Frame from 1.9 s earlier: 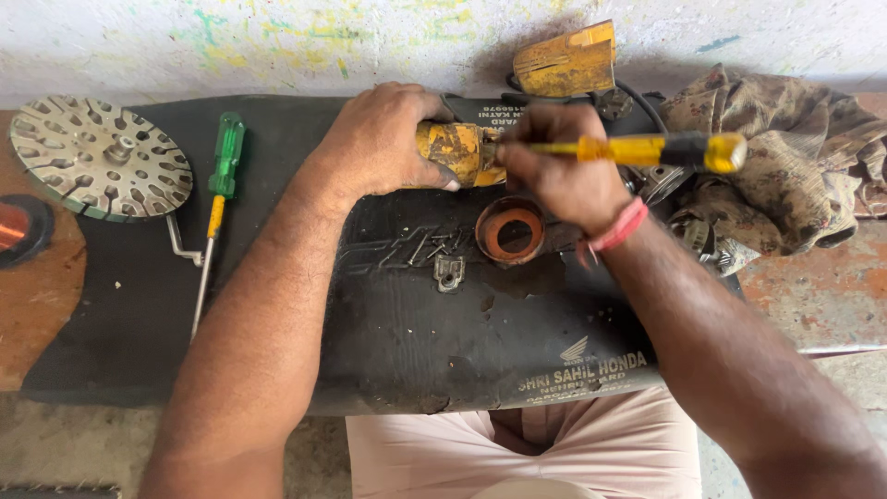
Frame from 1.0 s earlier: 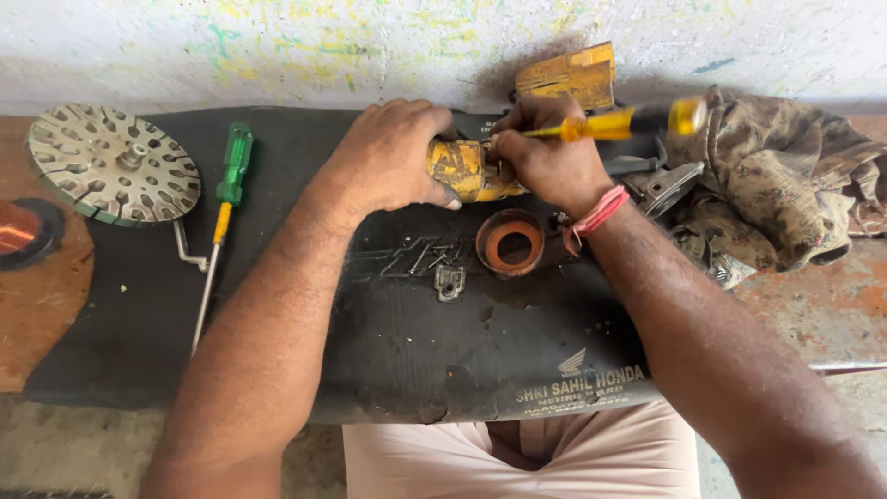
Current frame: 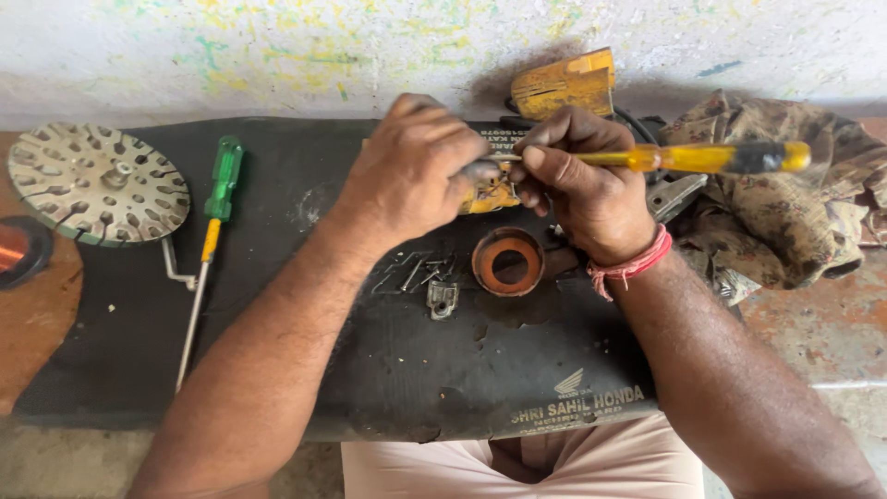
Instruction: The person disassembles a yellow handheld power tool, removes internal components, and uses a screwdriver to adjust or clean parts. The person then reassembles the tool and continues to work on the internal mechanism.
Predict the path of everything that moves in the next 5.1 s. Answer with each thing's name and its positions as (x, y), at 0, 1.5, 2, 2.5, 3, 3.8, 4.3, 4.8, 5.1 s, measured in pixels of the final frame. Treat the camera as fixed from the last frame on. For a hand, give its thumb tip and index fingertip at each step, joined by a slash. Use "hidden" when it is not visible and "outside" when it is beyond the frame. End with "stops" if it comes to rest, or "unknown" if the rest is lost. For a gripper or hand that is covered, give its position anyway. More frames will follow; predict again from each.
yellow angle grinder motor body: (480, 191) (470, 150) (467, 151) (466, 148) (480, 155) (483, 159) stops
yellow screwdriver with black band: (665, 158) (656, 137) (658, 127) (660, 135) (702, 210) (704, 109) stops
thin metal tweezers: hidden hidden hidden hidden hidden (549, 147) (528, 149) stops
left hand: (493, 177)/(487, 159) (458, 192)/(453, 100) (459, 193)/(451, 99) (461, 194)/(451, 104) (457, 189)/(466, 110) (456, 191)/(471, 117) (502, 192)/(466, 123) (496, 183)/(471, 126) (491, 190)/(469, 127)
right hand: (539, 153)/(536, 153) (550, 139)/(548, 138) (567, 114)/(554, 131) (558, 123)/(555, 141) (667, 183)/(649, 67) (576, 152)/(570, 143) (562, 161)/(555, 147) (551, 164)/(561, 151) (549, 162)/(560, 152)

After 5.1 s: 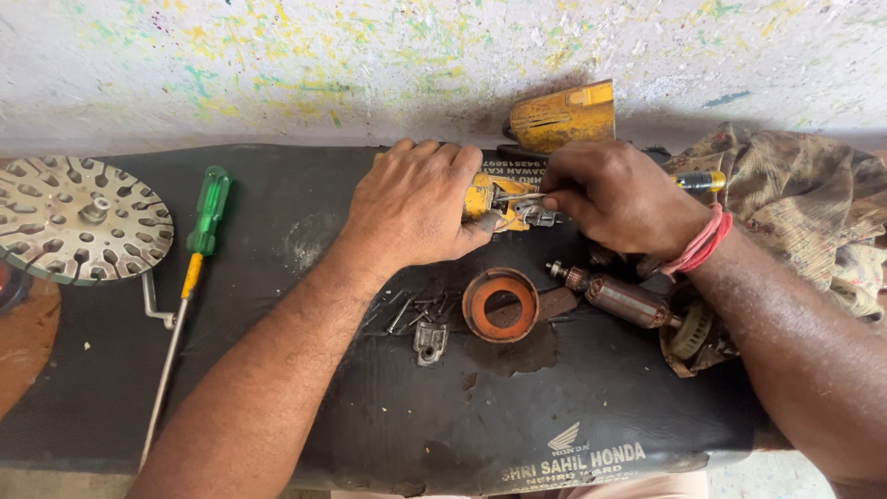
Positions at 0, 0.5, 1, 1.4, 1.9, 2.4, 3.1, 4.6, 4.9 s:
yellow angle grinder motor body: (480, 200) (478, 198) (479, 197) (479, 197) (482, 199) (485, 202) (476, 220) (468, 192) (468, 192)
yellow screwdriver with black band: (679, 183) (679, 183) (679, 183) (679, 183) (679, 183) (679, 183) hidden (685, 233) (632, 244)
thin metal tweezers: (523, 197) (522, 195) (524, 194) (524, 194) (524, 194) (534, 162) (639, 102) hidden hidden
left hand: (483, 232)/(461, 168) (488, 228)/(463, 166) (492, 225)/(465, 162) (491, 227)/(470, 171) (483, 202)/(472, 169) (480, 188)/(467, 177) (449, 260)/(450, 184) (471, 235)/(458, 160) (471, 237)/(459, 159)
right hand: (543, 205)/(555, 194) (546, 201)/(553, 191) (547, 202)/(556, 193) (551, 197)/(554, 189) (554, 196)/(555, 187) (567, 164)/(570, 160) (649, 111)/(645, 102) (542, 183)/(540, 177) (530, 213)/(531, 210)

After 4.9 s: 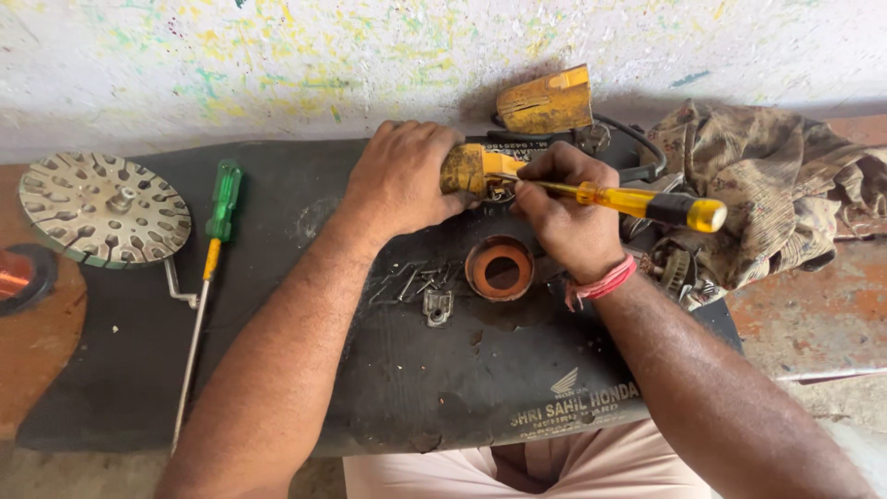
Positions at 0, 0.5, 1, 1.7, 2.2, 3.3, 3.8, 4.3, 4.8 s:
yellow screwdriver with black band: (613, 198) (619, 183) (621, 212) (594, 198) (601, 200) (598, 193) (607, 191) (608, 195) (605, 188)
right hand: (522, 181)/(523, 178) (520, 177)/(520, 174) (515, 182)/(514, 172) (510, 172)/(510, 162) (515, 170)/(515, 164) (509, 169)/(512, 166) (519, 171)/(519, 167) stops

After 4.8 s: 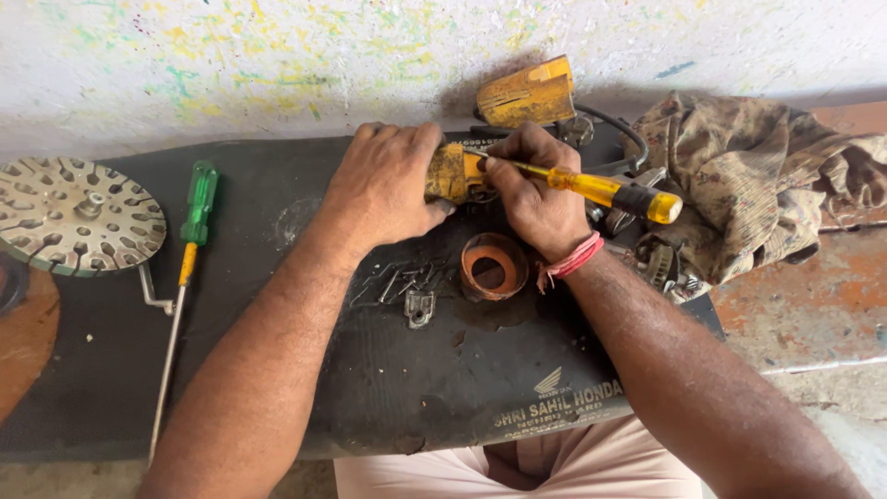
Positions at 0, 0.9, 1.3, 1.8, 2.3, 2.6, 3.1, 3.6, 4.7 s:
yellow screwdriver with black band: (585, 184) (586, 200) (587, 198) (585, 201) (570, 207) (576, 217) (580, 202) stops
left hand: (444, 215)/(432, 141) (438, 225)/(436, 142) stops
right hand: (495, 164)/(498, 165) (497, 179)/(497, 175) (497, 185)/(498, 178) (493, 178)/(494, 174) (490, 175)/(493, 172) (494, 185)/(496, 179) (497, 173)/(499, 172) (498, 183)/(499, 183) (498, 174)/(499, 173)

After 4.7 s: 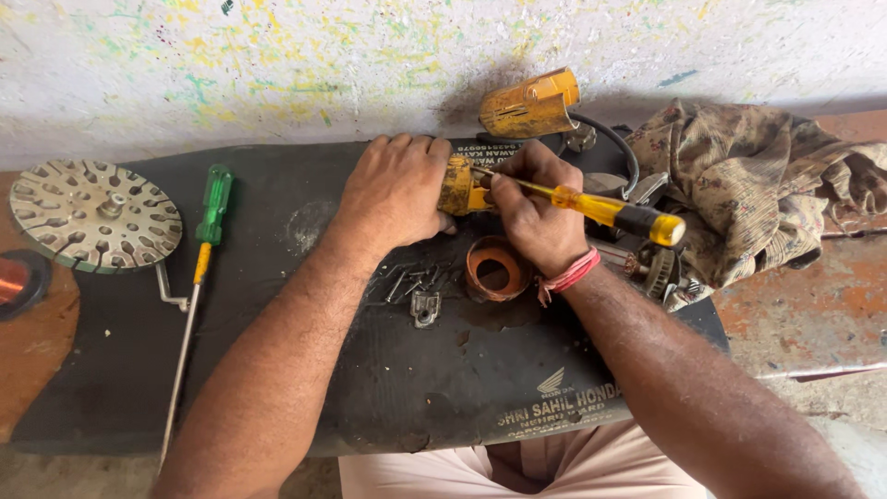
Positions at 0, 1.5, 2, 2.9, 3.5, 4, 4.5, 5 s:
yellow screwdriver with black band: (585, 204) (625, 196) (594, 196) (593, 206) (549, 218) (596, 200) (600, 191) (554, 218)
yellow plastic rear cover: (529, 105) (526, 103) (514, 96) stops
left hand: (447, 231)/(435, 155) (430, 202)/(434, 136) (445, 225)/(440, 149) (449, 227)/(439, 160) stops
right hand: (502, 179)/(503, 178) (518, 163)/(520, 157) (499, 178)/(503, 170) (500, 186)/(502, 178) (483, 217)/(488, 204) (500, 179)/(504, 169) (501, 179)/(505, 170) (486, 219)/(491, 207)

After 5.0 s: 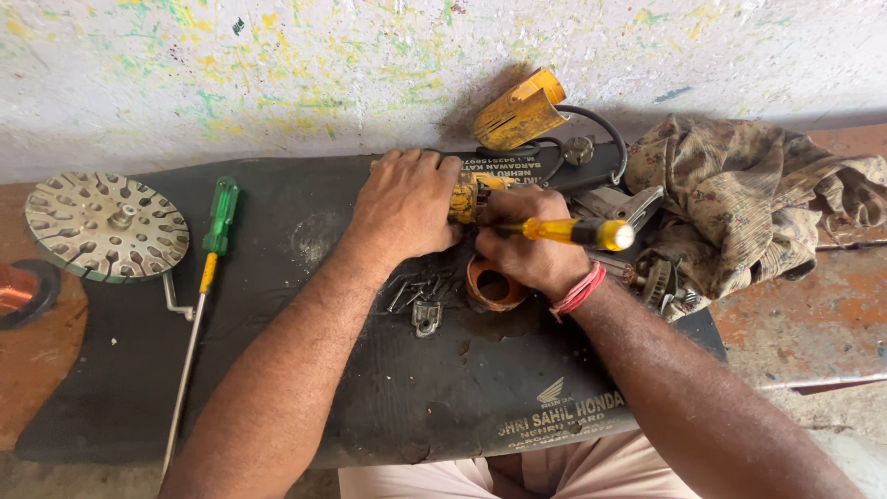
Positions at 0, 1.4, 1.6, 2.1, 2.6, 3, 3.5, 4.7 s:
yellow screwdriver with black band: (554, 230) (615, 187) (608, 188) (604, 194) (584, 197) (644, 206) (612, 208) (589, 193)
yellow plastic rear cover: (520, 111) (520, 111) (520, 111) (520, 111) (520, 111) (528, 108) (532, 124) (525, 122)
left hand: (449, 232)/(445, 174) (457, 240)/(456, 138) (457, 239)/(464, 138) (454, 233)/(456, 136) (452, 228)/(451, 147) (440, 235)/(440, 155) (424, 194)/(440, 145) (441, 235)/(443, 152)
right hand: (487, 230)/(492, 218) (510, 178)/(516, 175) (503, 181)/(510, 179) (498, 184)/(506, 183) (490, 213)/(499, 204) (529, 172)/(536, 174) (502, 185)/(506, 175) (487, 187)/(490, 186)

